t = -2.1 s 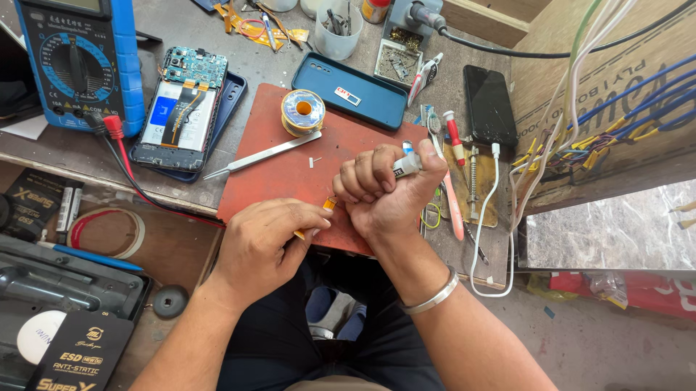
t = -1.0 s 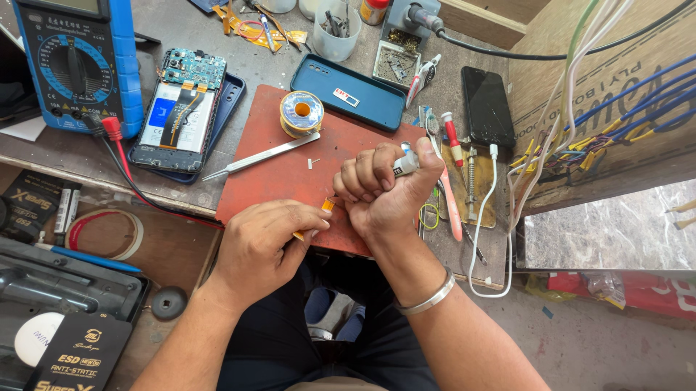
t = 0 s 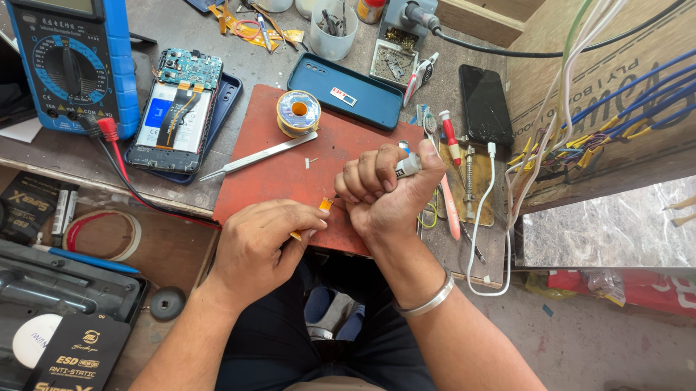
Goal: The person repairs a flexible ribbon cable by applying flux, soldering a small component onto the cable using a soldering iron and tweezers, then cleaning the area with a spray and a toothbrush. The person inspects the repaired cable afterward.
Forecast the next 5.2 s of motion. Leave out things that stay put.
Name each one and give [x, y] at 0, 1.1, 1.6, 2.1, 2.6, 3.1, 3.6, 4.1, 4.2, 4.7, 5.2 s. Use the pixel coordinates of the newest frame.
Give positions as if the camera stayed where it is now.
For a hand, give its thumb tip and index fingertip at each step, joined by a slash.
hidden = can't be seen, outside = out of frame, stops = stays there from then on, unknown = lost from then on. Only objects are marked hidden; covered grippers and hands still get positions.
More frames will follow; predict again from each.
orange flexible ribbon cable: [321, 210] [321, 209] [321, 209] [322, 210] [322, 210] [322, 210] [321, 213] [312, 215] stops
flux syringe: [395, 171] [398, 171] [398, 172] [396, 170] [395, 170] [396, 168] [488, 181] [412, 205] [400, 192] [386, 161] [386, 161]
soldering iron: [423, 17] [423, 17] [423, 17] [423, 17] [423, 17] [423, 17] [423, 17] [423, 17] [423, 17] [423, 17] [435, 1]
right hand: [436, 139]/[395, 189] [439, 143]/[397, 189] [438, 142]/[398, 188] [436, 139]/[395, 186] [435, 139]/[394, 186] [436, 137]/[395, 185] [510, 185]/[493, 157] [423, 216]/[389, 209] [407, 201]/[378, 191] [414, 180]/[386, 160] [413, 2]/outside

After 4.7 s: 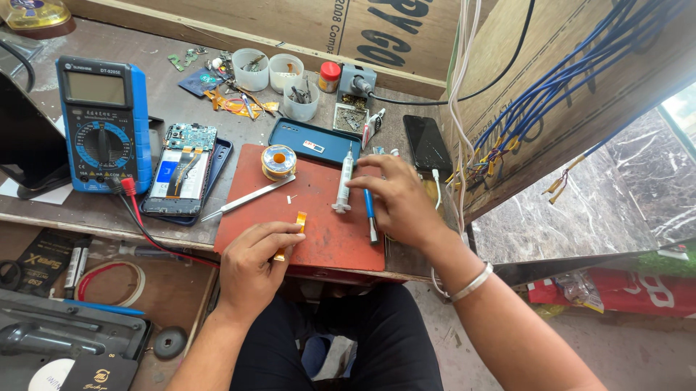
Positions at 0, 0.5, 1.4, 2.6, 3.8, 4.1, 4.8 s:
orange flexible ribbon cable: [294, 232] [294, 234] [262, 228] [268, 245] [265, 230] stops
soldering iron: [362, 86] [369, 73] [363, 203] [337, 226] [346, 226] stops
metal tweezers: [251, 197] [251, 197] [251, 197] [251, 197] [412, 182] [399, 168] [354, 160]
left hand: [290, 245]/[298, 236] [290, 247]/[298, 238] [264, 235]/[262, 230] [273, 253]/[270, 251] [267, 241]/[269, 236] [266, 237]/[270, 229] [269, 236]/[269, 231]
right hand: [375, 198]/[351, 184] [350, 76]/[360, 64] [387, 225]/[381, 210] [323, 208]/[313, 201] [411, 171]/[399, 139] [384, 170]/[366, 166] [324, 173]/[320, 165]

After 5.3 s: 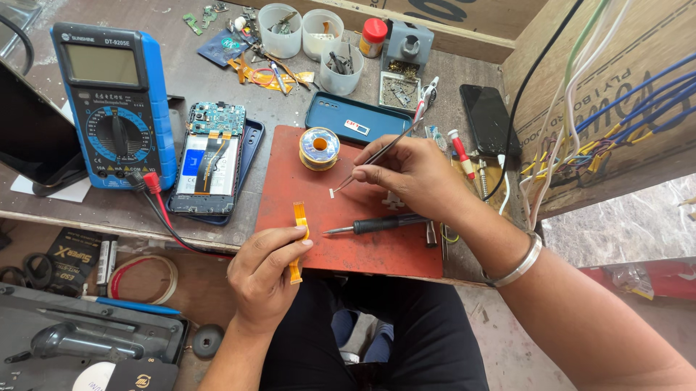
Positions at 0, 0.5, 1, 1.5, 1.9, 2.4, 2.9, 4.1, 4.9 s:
metal tweezers: [377, 155] [375, 158] [377, 157] [381, 155] [382, 156] [398, 154] [398, 180] [359, 192] [358, 192]
tiny connector component: [337, 190] [337, 190] [337, 190] [339, 190] [339, 191] [341, 188] [323, 207] [302, 213] [301, 213]
right hand: [362, 171]/[361, 169] [362, 171]/[362, 170] [364, 171]/[363, 168] [363, 171]/[364, 171] [362, 171]/[363, 171] [376, 170]/[374, 168] [366, 194]/[363, 188] [328, 206]/[330, 197] [329, 205]/[330, 197]

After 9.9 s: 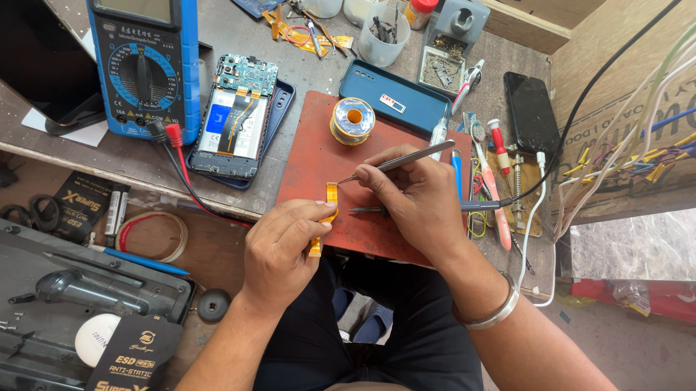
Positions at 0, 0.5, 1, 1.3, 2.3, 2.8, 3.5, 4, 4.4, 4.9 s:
orange flexible ribbon cable: [328, 217] [328, 217] [329, 217] [330, 217] [372, 248] stops
metal tweezers: [399, 161] [402, 161] [417, 160] [447, 168] [468, 245] [465, 245] [464, 247] [464, 249] stops
left hand: [323, 223]/[322, 225] [325, 222]/[323, 225] [326, 222]/[322, 226] [326, 223]/[323, 228] [370, 251]/[371, 255] [367, 254]/[369, 257] [365, 255]/[380, 249] [362, 248]/[376, 247] stops
right hand: [363, 173]/[366, 169] [367, 170]/[370, 167] [380, 167]/[382, 159] [410, 173]/[414, 163] [436, 239]/[448, 226] [432, 238]/[444, 227] [430, 239]/[443, 229] [430, 239]/[443, 230] stops

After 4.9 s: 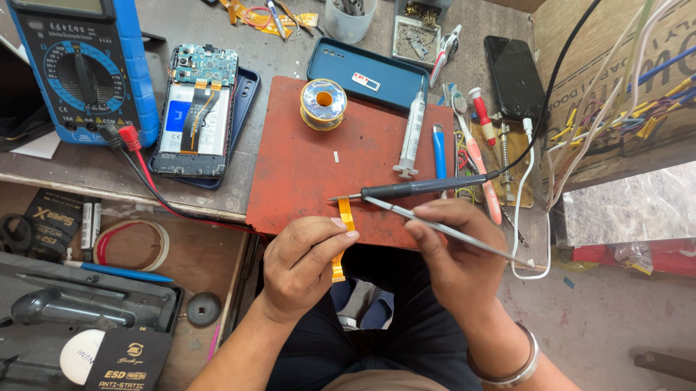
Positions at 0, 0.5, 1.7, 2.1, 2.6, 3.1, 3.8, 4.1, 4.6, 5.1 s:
metal tweezers: [446, 230] [424, 235] [417, 234] [417, 234] [416, 237] [416, 236] [405, 238] [405, 237] [405, 236] [410, 239]
right hand: [412, 225]/[422, 211] [390, 222]/[399, 217] [383, 217]/[394, 212] [382, 219]/[392, 212] [381, 219]/[392, 213] [381, 219]/[392, 213] [372, 227]/[378, 216] [372, 226]/[377, 215] [373, 225]/[379, 214] [375, 226]/[383, 217]

